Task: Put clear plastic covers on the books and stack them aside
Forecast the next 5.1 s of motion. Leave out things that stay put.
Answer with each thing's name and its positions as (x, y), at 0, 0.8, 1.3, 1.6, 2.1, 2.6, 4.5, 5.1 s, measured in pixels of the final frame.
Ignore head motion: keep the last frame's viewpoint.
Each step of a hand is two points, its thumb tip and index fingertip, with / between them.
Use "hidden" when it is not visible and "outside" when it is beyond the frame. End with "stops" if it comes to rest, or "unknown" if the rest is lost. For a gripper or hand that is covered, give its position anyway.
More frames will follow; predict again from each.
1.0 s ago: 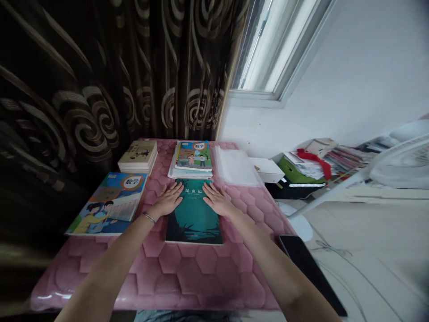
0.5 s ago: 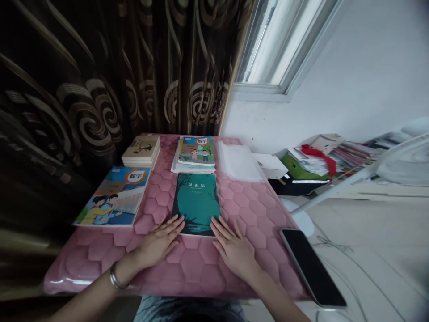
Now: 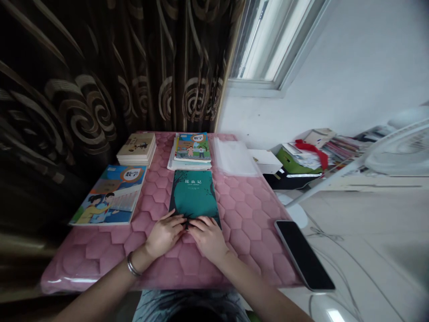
left hand: (183, 229)/(187, 230) (170, 229)/(170, 233) (165, 214)/(165, 213) (173, 201)/(171, 203) (171, 201)/(171, 196) (180, 227)/(183, 228) (185, 175)/(182, 174) (179, 174)/(176, 170)
right hand: (188, 230)/(187, 230) (220, 230)/(214, 231) (229, 221)/(222, 217) (213, 207)/(212, 204) (214, 202)/(214, 199) (186, 226)/(187, 230) (218, 187)/(216, 182) (220, 179)/(217, 176)

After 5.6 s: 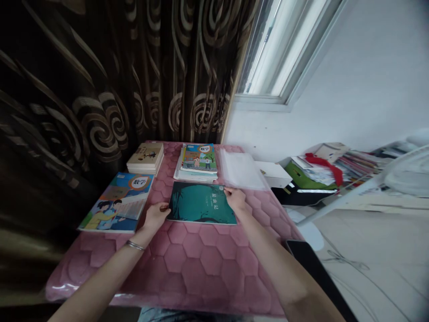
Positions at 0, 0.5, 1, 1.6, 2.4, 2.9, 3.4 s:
left hand: (168, 209)/(170, 205) (167, 213)/(168, 210) (170, 213)/(172, 211) (183, 219)/(182, 223) (168, 219)/(171, 217) (167, 220)/(172, 217) (193, 221)/(195, 224)
right hand: (226, 191)/(222, 189) (231, 204)/(226, 200) (233, 213)/(229, 209) (212, 221)/(211, 226) (234, 224)/(231, 224) (236, 224)/(233, 221) (201, 220)/(199, 222)

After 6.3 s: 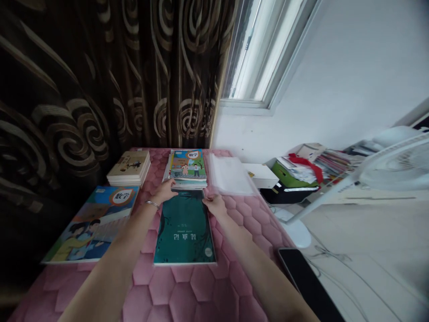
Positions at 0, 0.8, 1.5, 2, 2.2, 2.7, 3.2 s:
left hand: (176, 194)/(176, 186) (161, 229)/(166, 216) (179, 265)/(182, 267) (163, 267)/(163, 268) (158, 267)/(161, 269) (154, 267)/(162, 266) (153, 267)/(162, 264)

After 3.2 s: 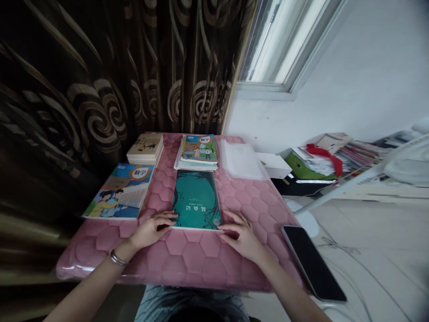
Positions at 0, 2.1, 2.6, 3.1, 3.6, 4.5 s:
green book with clear plastic cover: (196, 198) (193, 201) (199, 189) stops
right hand: (223, 234)/(218, 228) (210, 184)/(209, 182) (222, 176)/(222, 179) unknown

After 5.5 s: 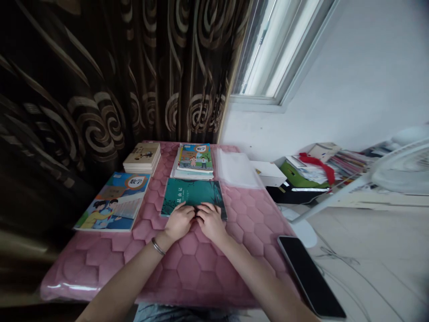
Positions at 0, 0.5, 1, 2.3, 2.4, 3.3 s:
green book with clear plastic cover: (194, 198) (194, 198) (194, 198) (194, 198) (191, 208) (189, 222)
left hand: (191, 217)/(195, 218) (176, 214)/(173, 217) (166, 214)/(167, 216) (209, 221)/(213, 213) (200, 233)/(205, 227) (177, 208)/(173, 205)
right hand: (199, 217)/(196, 217) (213, 215)/(213, 218) (225, 216)/(223, 218) (203, 184)/(205, 182) (206, 195)/(211, 194) (206, 221)/(210, 218)

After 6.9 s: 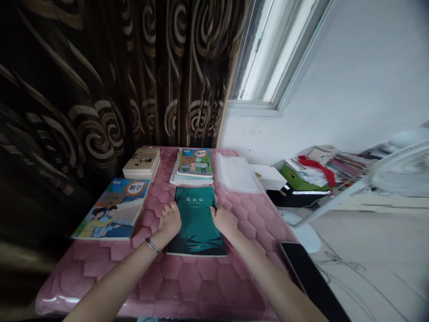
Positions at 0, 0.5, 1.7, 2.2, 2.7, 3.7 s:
green book with clear plastic cover: (195, 219) (196, 219) (201, 214) (164, 219) (120, 209) (119, 209)
left hand: (176, 211)/(175, 201) (188, 215)/(185, 202) (189, 209)/(184, 205) (149, 209)/(148, 209) (104, 204)/(104, 203) (88, 219)/(91, 215)
right hand: (213, 207)/(215, 209) (206, 214)/(206, 203) (225, 212)/(217, 213) (187, 209)/(183, 213) (140, 200)/(143, 206) (136, 204)/(145, 200)

